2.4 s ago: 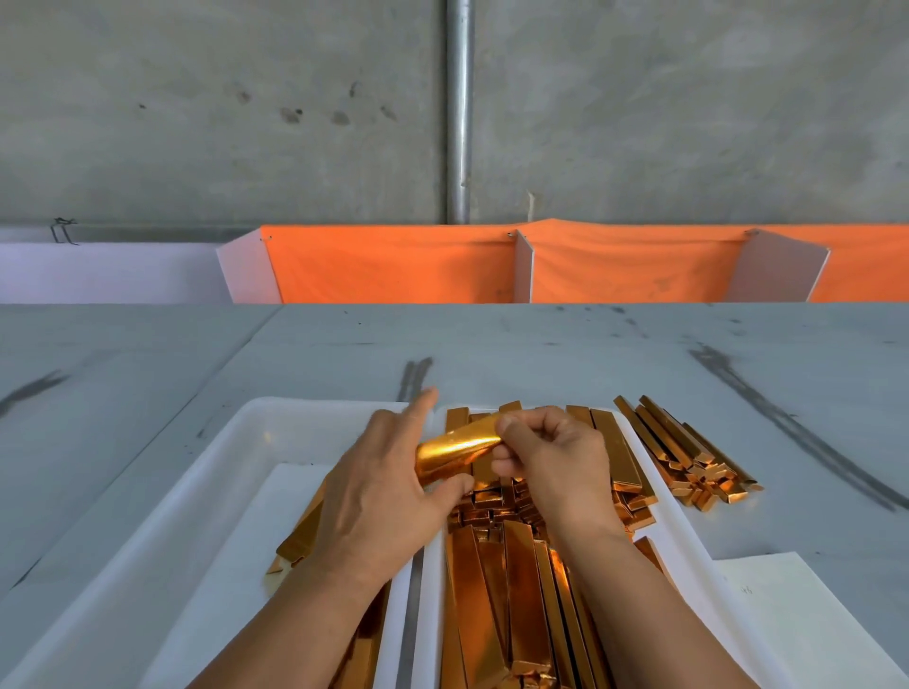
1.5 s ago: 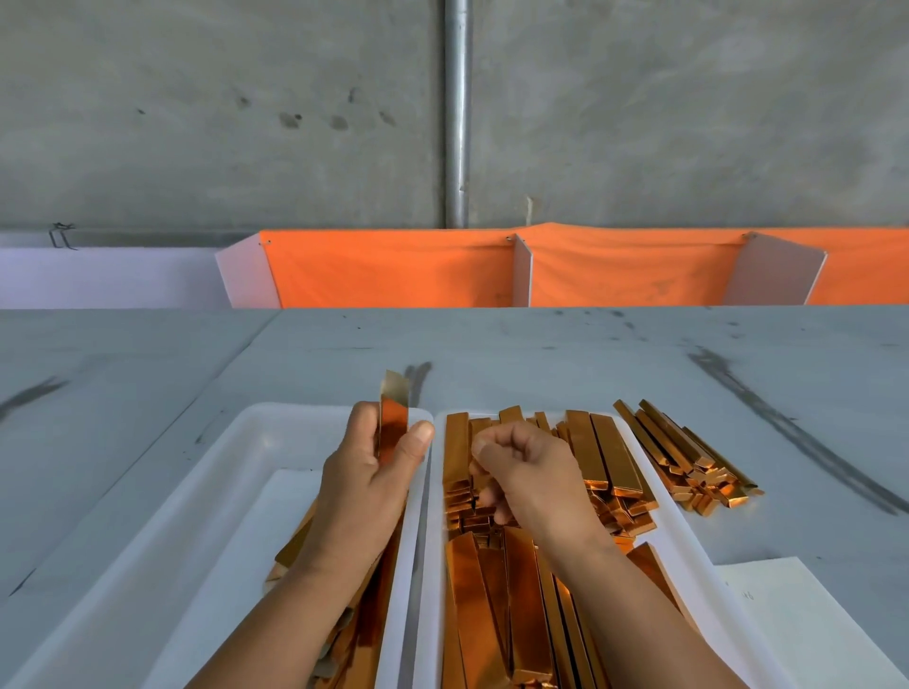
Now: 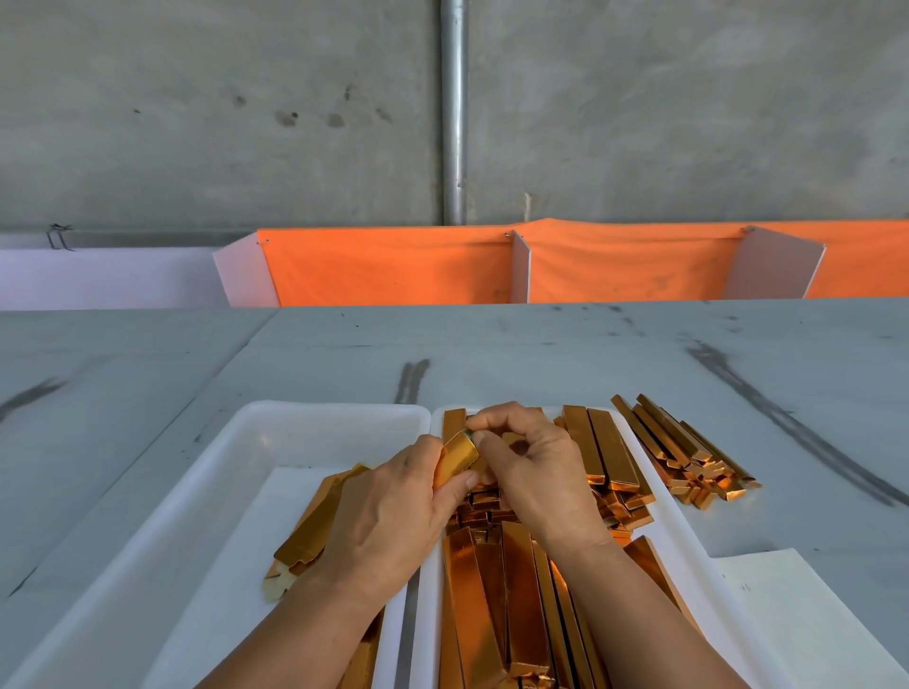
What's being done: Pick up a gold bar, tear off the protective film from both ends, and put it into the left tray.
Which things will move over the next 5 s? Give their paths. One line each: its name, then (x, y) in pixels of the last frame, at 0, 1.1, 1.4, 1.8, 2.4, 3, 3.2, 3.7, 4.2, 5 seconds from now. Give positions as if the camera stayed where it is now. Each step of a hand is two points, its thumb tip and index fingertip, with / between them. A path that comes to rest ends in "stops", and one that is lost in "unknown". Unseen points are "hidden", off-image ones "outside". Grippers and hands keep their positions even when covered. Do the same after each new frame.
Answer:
left hand: (479, 478)/(445, 457) (481, 476)/(446, 463) (486, 477)/(449, 463) (489, 477)/(470, 403) (488, 473)/(468, 412) (492, 473)/(469, 424) (492, 477)/(469, 422) (493, 485)/(475, 421) (485, 481)/(469, 416) (482, 482)/(467, 418)
right hand: (473, 427)/(463, 423) (492, 418)/(464, 431) (471, 418)/(459, 441) (474, 420)/(464, 438) (475, 427)/(469, 438) (474, 433)/(480, 442) (473, 437)/(480, 444) (479, 447)/(481, 449) (480, 437)/(466, 436) (480, 441)/(468, 435)

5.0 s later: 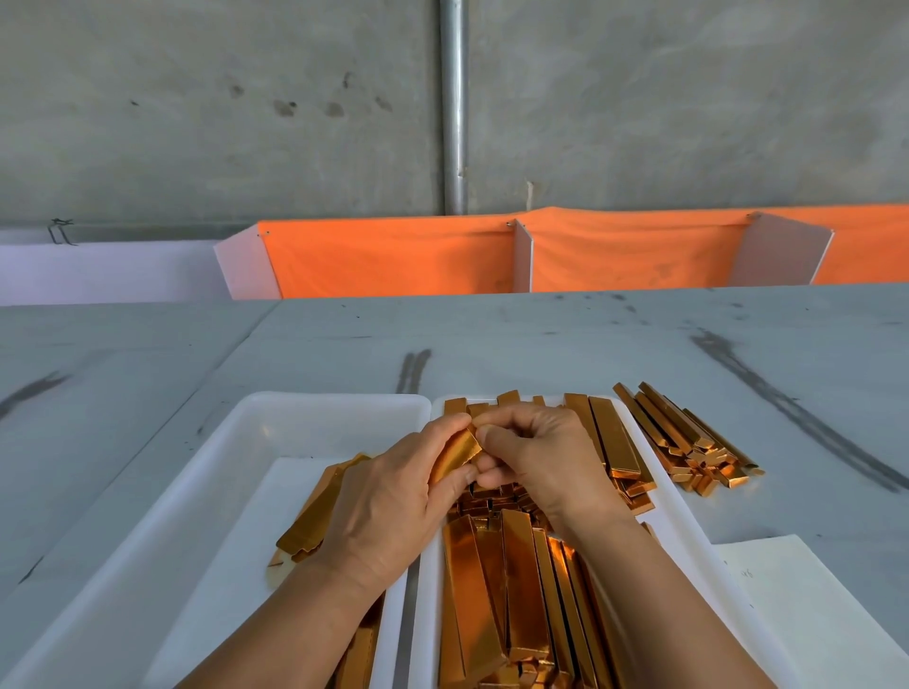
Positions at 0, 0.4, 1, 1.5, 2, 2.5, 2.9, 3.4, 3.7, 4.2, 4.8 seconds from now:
gold bar-shaped box: (450, 456) (450, 453) (452, 457) (451, 458) (445, 449) (440, 446) (444, 441) (505, 479) (506, 555) (576, 612) (584, 619)
left hand: (481, 470)/(466, 407) (482, 472)/(460, 415) (480, 468)/(465, 423) (485, 469)/(463, 421) (479, 460)/(452, 410) (476, 452)/(453, 398) (475, 453)/(457, 397) (447, 423)/(428, 392) (406, 422)/(404, 407) (365, 511)/(332, 486) (389, 439)/(410, 391)
right hand: (479, 429)/(468, 424) (476, 431)/(470, 431) (482, 429)/(471, 439) (480, 419)/(472, 429) (479, 424)/(458, 415) (465, 422)/(454, 405) (478, 416)/(466, 403) (506, 412)/(483, 404) (486, 468)/(461, 480) (566, 515)/(540, 522) (496, 421)/(486, 455)

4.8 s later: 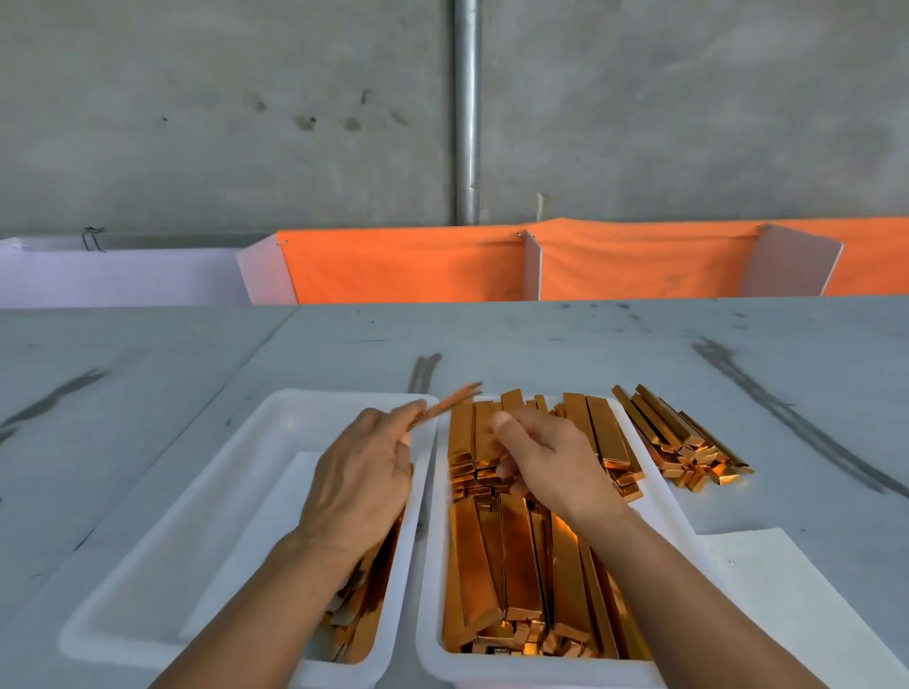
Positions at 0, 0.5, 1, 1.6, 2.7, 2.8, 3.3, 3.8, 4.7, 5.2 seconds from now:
gold bar-shaped box: (433, 409) (438, 444) (440, 484) (446, 447) (453, 458) (454, 457) (460, 461) stops
flat gold bar sleeve: (430, 415) (439, 453) (386, 462) (323, 472) stops
left hand: (403, 425)/(422, 384) (403, 447)/(426, 408) (357, 434)/(333, 399) (472, 467)/(444, 449) (474, 469)/(455, 444) (476, 468)/(458, 439) (478, 484)/(461, 446) (483, 475)/(469, 434) (481, 481)/(471, 439) (480, 480)/(470, 442)
right hand: (498, 410)/(489, 442) (494, 430)/(482, 434) (515, 438)/(489, 435) (502, 428)/(498, 423) (489, 446)/(476, 449) (491, 437)/(476, 437) (495, 435)/(491, 431) (500, 438)/(482, 439) (489, 441)/(484, 438) (492, 436)/(487, 426)

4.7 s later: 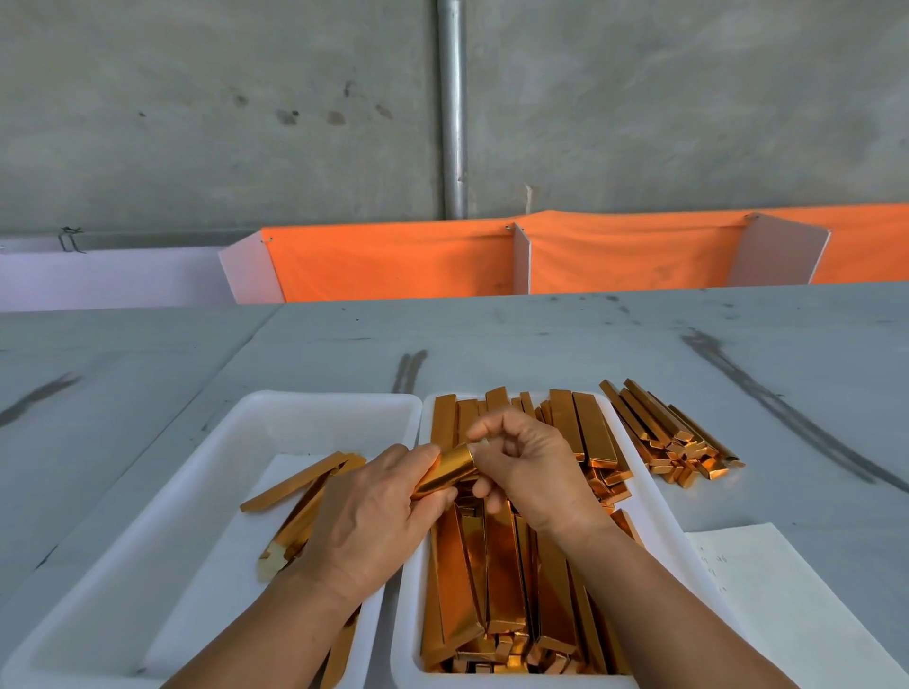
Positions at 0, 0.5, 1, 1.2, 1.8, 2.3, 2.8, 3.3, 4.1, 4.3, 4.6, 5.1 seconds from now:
gold bar-shaped box: (439, 472) (439, 472) (439, 468) (439, 468) (438, 467) (437, 466) (440, 472) (441, 474) (433, 463) (432, 468) (436, 447) (441, 412)
left hand: (460, 487)/(450, 443) (459, 486)/(449, 445) (458, 482)/(446, 444) (458, 482)/(446, 444) (460, 480)/(448, 440) (457, 478)/(445, 437) (461, 484)/(451, 440) (455, 498)/(445, 459) (451, 479)/(438, 442) (452, 480)/(442, 445) (448, 476)/(420, 394) (443, 432)/(414, 363)
right hand: (469, 444)/(463, 441) (472, 439)/(467, 428) (467, 440)/(457, 435) (465, 440)/(459, 435) (469, 438)/(461, 433) (468, 442)/(463, 441) (467, 456)/(469, 452) (467, 458)/(471, 456) (466, 449)/(457, 447) (454, 454)/(456, 453) (483, 431)/(482, 428) (495, 418)/(485, 412)

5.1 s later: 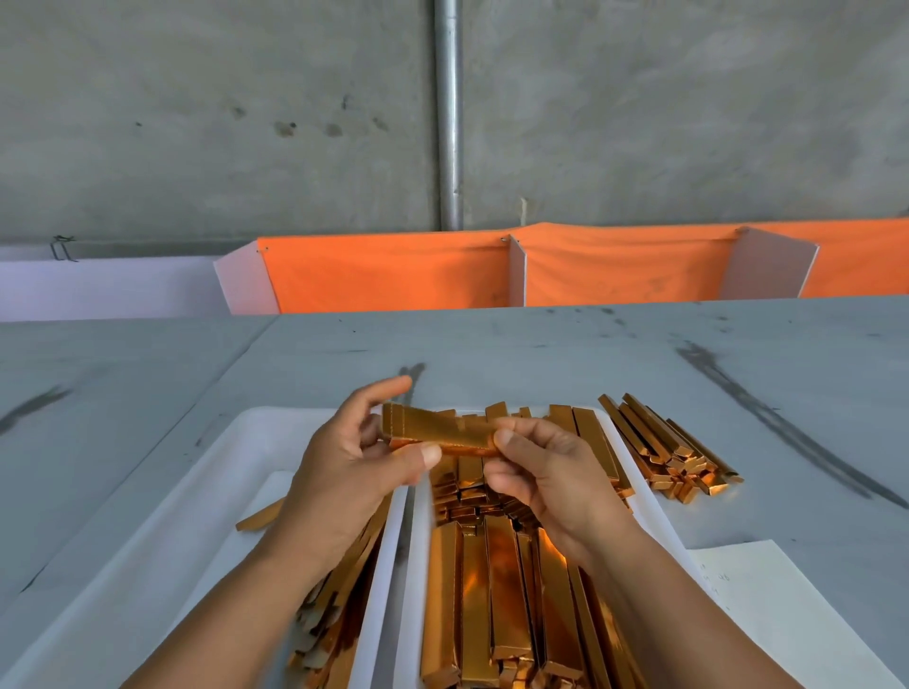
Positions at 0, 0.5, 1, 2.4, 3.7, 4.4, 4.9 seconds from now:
gold bar-shaped box: (443, 430) (423, 417) (442, 446) (464, 471) stops
left hand: (446, 452)/(417, 381) (460, 426)/(448, 425) (468, 469)/(431, 456) (493, 487)/(458, 462) (490, 484)/(458, 473) (501, 496)/(462, 481) (499, 492)/(467, 481)
right hand: (497, 435)/(486, 429) (468, 459)/(459, 454) (487, 441)/(478, 432) (490, 436)/(485, 436) (486, 441)/(480, 436) (487, 452)/(479, 441) (482, 451)/(480, 447)

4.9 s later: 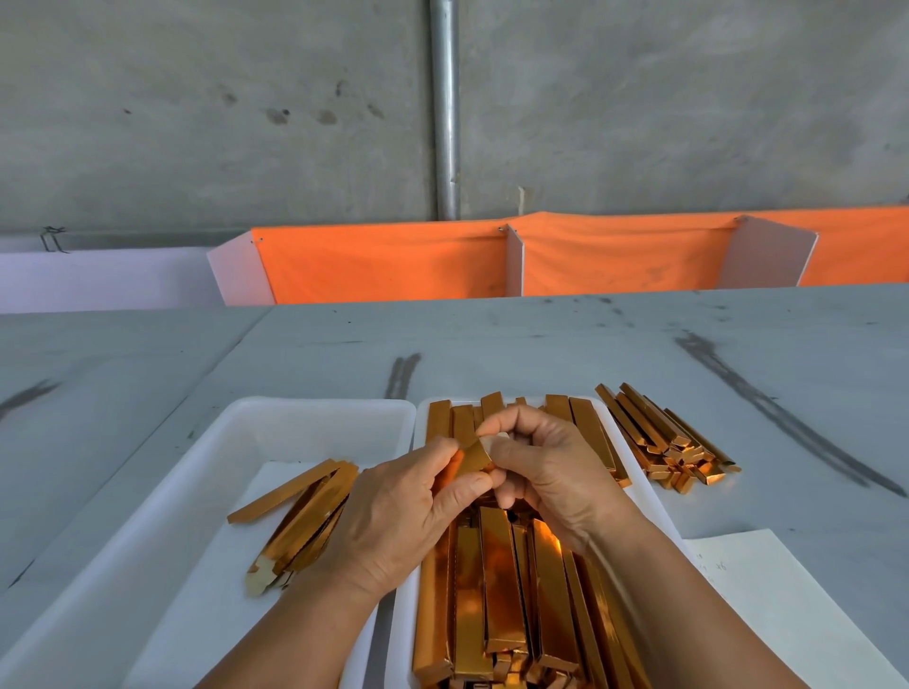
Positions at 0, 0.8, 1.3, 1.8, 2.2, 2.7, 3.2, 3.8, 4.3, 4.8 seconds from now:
gold bar-shaped box: (463, 463) (463, 457) (460, 451) (465, 460) (463, 460) (460, 457) (455, 451) (446, 445) (447, 453) (470, 476)
left hand: (493, 483)/(461, 473) (488, 475)/(451, 474) (483, 473)/(450, 464) (493, 478)/(458, 465) (493, 479)/(461, 460) (490, 472)/(453, 462) (481, 468)/(446, 453) (471, 461)/(454, 397) (474, 463)/(462, 401) (408, 417)/(439, 422)
right hand: (476, 442)/(474, 438) (512, 416)/(482, 427) (495, 425)/(467, 424) (481, 437)/(473, 431) (483, 436)/(474, 432) (488, 433)/(473, 436) (477, 436)/(471, 445) (469, 441)/(459, 431) (468, 445)/(465, 441) (512, 424)/(496, 423)

